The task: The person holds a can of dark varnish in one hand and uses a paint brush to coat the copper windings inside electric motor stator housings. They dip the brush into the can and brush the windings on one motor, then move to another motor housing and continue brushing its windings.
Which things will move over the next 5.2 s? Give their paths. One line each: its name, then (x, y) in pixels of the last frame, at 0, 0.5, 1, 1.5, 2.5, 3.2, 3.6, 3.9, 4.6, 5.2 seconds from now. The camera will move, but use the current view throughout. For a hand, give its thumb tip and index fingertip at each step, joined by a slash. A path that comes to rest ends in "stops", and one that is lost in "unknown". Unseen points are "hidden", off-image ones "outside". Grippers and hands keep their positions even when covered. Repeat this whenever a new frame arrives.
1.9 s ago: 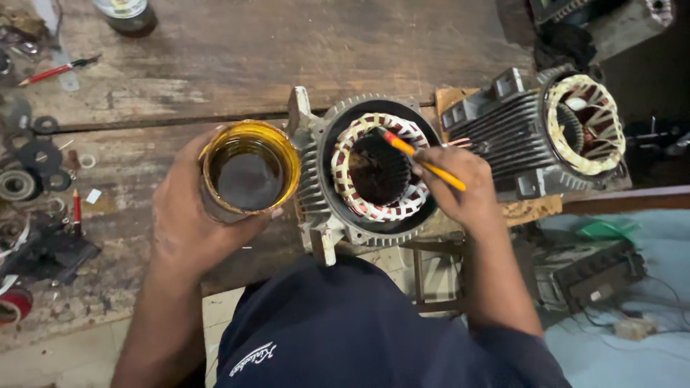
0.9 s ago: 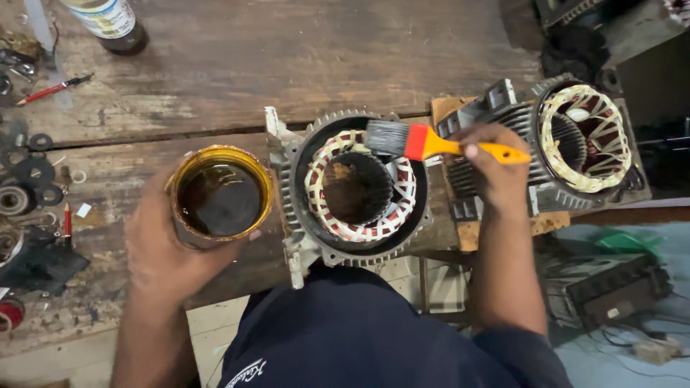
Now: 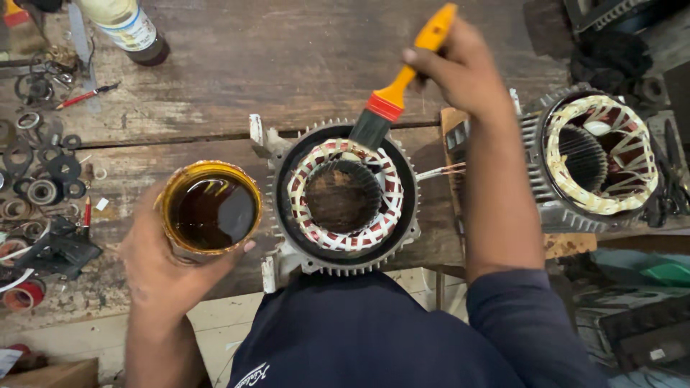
open jar of dark varnish: (211, 210) (215, 203) (205, 207) (210, 206) (330, 229) (323, 243) (283, 221) (261, 204) (242, 198) (233, 201)
paint brush with orange handle and red band: (399, 85) (431, 147) (382, 162) (368, 175) (379, 209) (395, 185) (403, 173) (428, 195) (402, 212) (391, 203)
left hand: (246, 239)/(179, 176) (249, 236)/(190, 169) (242, 237)/(178, 169) (245, 232)/(175, 168) (331, 266)/(303, 191) (332, 271)/(291, 212) (296, 259)/(252, 183) (272, 241)/(231, 166) (262, 232)/(216, 157) (254, 231)/(204, 161)
right hand: (405, 54)/(415, 40) (454, 149)/(467, 124) (397, 182)/(385, 165) (380, 199)/(363, 171) (370, 206)/(392, 168) (403, 159)/(403, 151) (431, 142)/(427, 143) (464, 175)/(456, 173) (418, 199)/(418, 196) (409, 187)/(412, 185)

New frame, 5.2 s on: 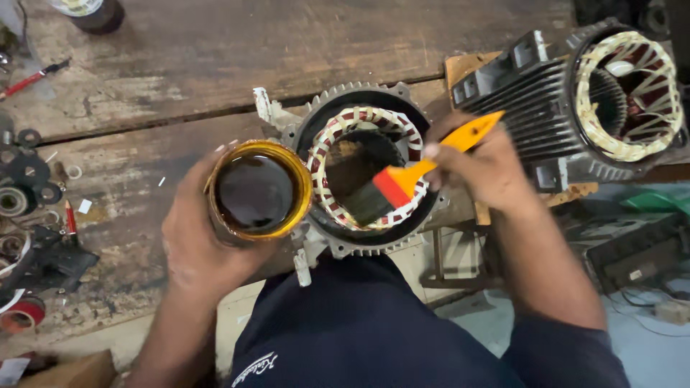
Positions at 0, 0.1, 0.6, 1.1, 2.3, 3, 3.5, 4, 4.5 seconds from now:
open jar of dark varnish: (258, 192) (262, 190) (208, 206) (187, 227) (176, 238) (181, 250) (196, 240) (223, 251) (237, 264)
paint brush with orange handle and red band: (420, 170) (431, 175) (399, 166) (407, 150) (414, 180) (391, 164) (445, 170) (419, 257) (400, 269)
left hand: (284, 221)/(219, 150) (291, 217)/(222, 146) (275, 235)/(164, 209) (254, 248)/(143, 230) (252, 254)/(141, 227) (256, 249)/(156, 216) (258, 263)/(147, 224) (269, 275)/(171, 214) (286, 291)/(210, 227)
right hand: (440, 151)/(443, 148) (432, 158)/(435, 160) (405, 155)/(401, 157) (400, 139)/(401, 147) (417, 193)/(406, 184) (380, 167)/(392, 166) (458, 163)/(456, 161) (420, 283)/(422, 263) (409, 285)/(405, 276)

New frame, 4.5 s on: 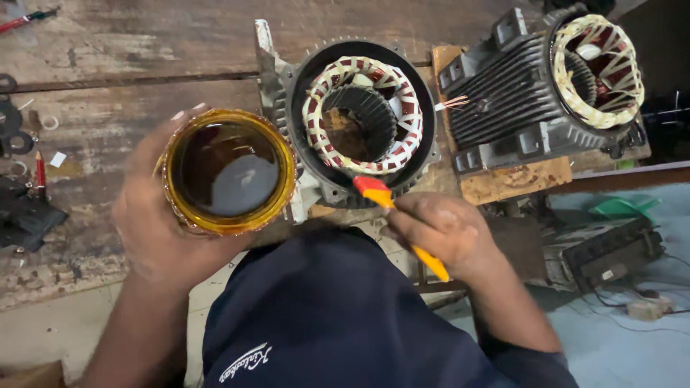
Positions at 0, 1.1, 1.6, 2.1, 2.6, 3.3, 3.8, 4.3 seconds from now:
open jar of dark varnish: (230, 171) (261, 225) (347, 251) (374, 225) (418, 166) (361, 137) (339, 117) (320, 104)
paint brush with orange handle and red band: (392, 211) (412, 206) (450, 141) (477, 94) (508, 136) (414, 103) (453, 76) (482, 121)
left hand: (280, 209)/(205, 126) (309, 244)/(218, 198) (380, 265)/(303, 225) (393, 254)/(340, 198) (425, 211)/(381, 132) (364, 180)/(326, 95) (340, 160)/(305, 71) (337, 144)/(286, 63)
right hand: (401, 230)/(398, 215) (424, 225)/(413, 209) (460, 140)/(458, 130) (489, 78)/(497, 69) (535, 126)/(545, 106) (418, 87)/(415, 79) (486, 47)/(474, 48) (514, 99)/(503, 99)

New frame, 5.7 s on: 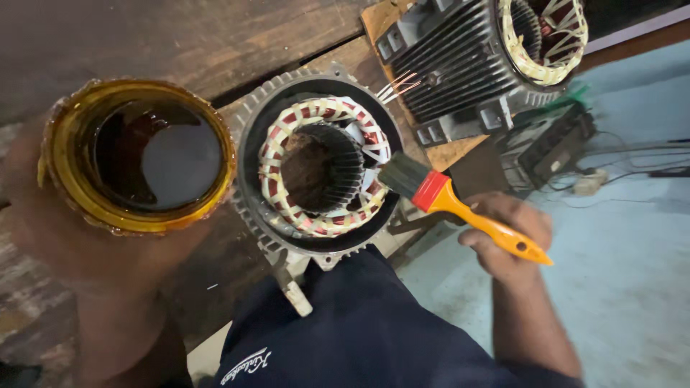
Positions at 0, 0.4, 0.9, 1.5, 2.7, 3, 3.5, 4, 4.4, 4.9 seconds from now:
open jar of dark varnish: (140, 157) (62, 181) (42, 197) (48, 208) (107, 245) (104, 260) (122, 299) (314, 236) (394, 222) (402, 203)
paint brush with orange handle and red band: (458, 208) (398, 165) (359, 151) (380, 140) (371, 174) (390, 160) (387, 151) (606, 139) (480, 215) (473, 140)
left hand: (222, 191)/(69, 124) (186, 217)/(7, 154) (174, 227)/outside (174, 243)/outside (202, 273)/(7, 217) (198, 286)/outside (213, 294)/outside (325, 258)/(244, 215) (395, 248)/(369, 196) (400, 232)/(374, 177)
right hand: (458, 235)/(480, 208) (388, 182)/(401, 148) (322, 159)/(355, 131) (353, 141)/(389, 134) (353, 187)/(378, 164) (389, 189)/(396, 155) (371, 177)/(390, 138) (659, 160)/(671, 119) (479, 228)/(474, 204) (485, 130)/(473, 117)

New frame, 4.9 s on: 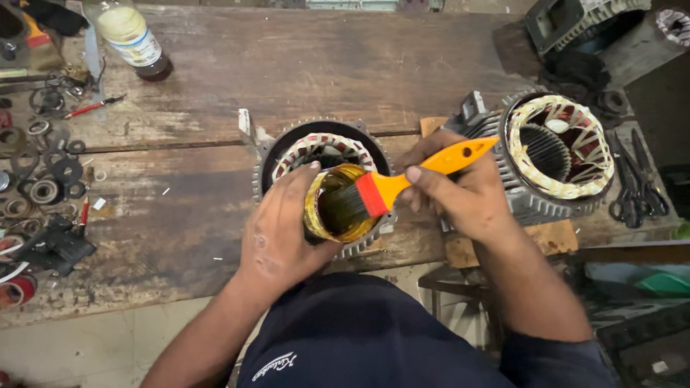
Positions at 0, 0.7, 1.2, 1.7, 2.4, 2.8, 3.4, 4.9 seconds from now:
open jar of dark varnish: (340, 205) (328, 191) (286, 174) (286, 178) (289, 188) (287, 187) (279, 189) (257, 192)
paint brush with orange handle and red band: (408, 179) (467, 181) (440, 239) (415, 264) (396, 279) (413, 261) (435, 251) (444, 221)
left hand: (341, 239)/(315, 164) (328, 224)/(305, 150) (315, 208)/(267, 138) (313, 211)/(275, 146) (308, 221)/(282, 156) (309, 222)/(281, 156) (305, 223)/(272, 162) (290, 219)/(238, 169)
right hand: (415, 172)/(412, 163) (492, 174)/(487, 166) (455, 241)/(455, 235) (416, 279)/(424, 270) (387, 292)/(398, 289) (408, 269)/(422, 263) (433, 248)/(439, 241) (448, 226)/(450, 221)

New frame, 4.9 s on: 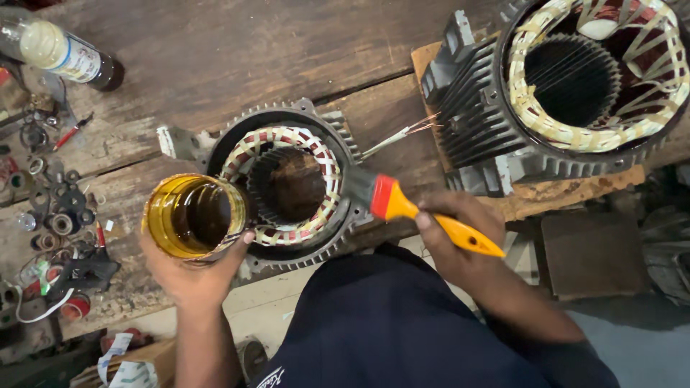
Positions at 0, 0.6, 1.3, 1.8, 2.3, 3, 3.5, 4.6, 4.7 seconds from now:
open jar of dark varnish: (198, 218) (200, 219) (206, 222) (174, 221) (166, 223) (133, 239) (119, 240) (235, 213) (243, 212)
paint brush with orange handle and red band: (416, 212) (363, 193) (390, 180) (423, 162) (351, 198) (266, 189) (265, 191) (249, 224) (246, 221)
left hand: (248, 233)/(167, 202) (253, 235)/(169, 196) (254, 243)/(171, 196) (227, 241)/(133, 190) (206, 248)/(119, 184) (172, 265)/(88, 200) (159, 267)/(71, 201) (261, 248)/(195, 172) (271, 251)/(197, 174)
right hand: (421, 218)/(424, 211) (357, 200)/(364, 190) (399, 172)/(402, 169) (436, 154)/(436, 150) (369, 225)/(359, 207) (265, 209)/(264, 185) (262, 201)/(262, 178) (254, 226)/(251, 194) (243, 228)/(239, 199)

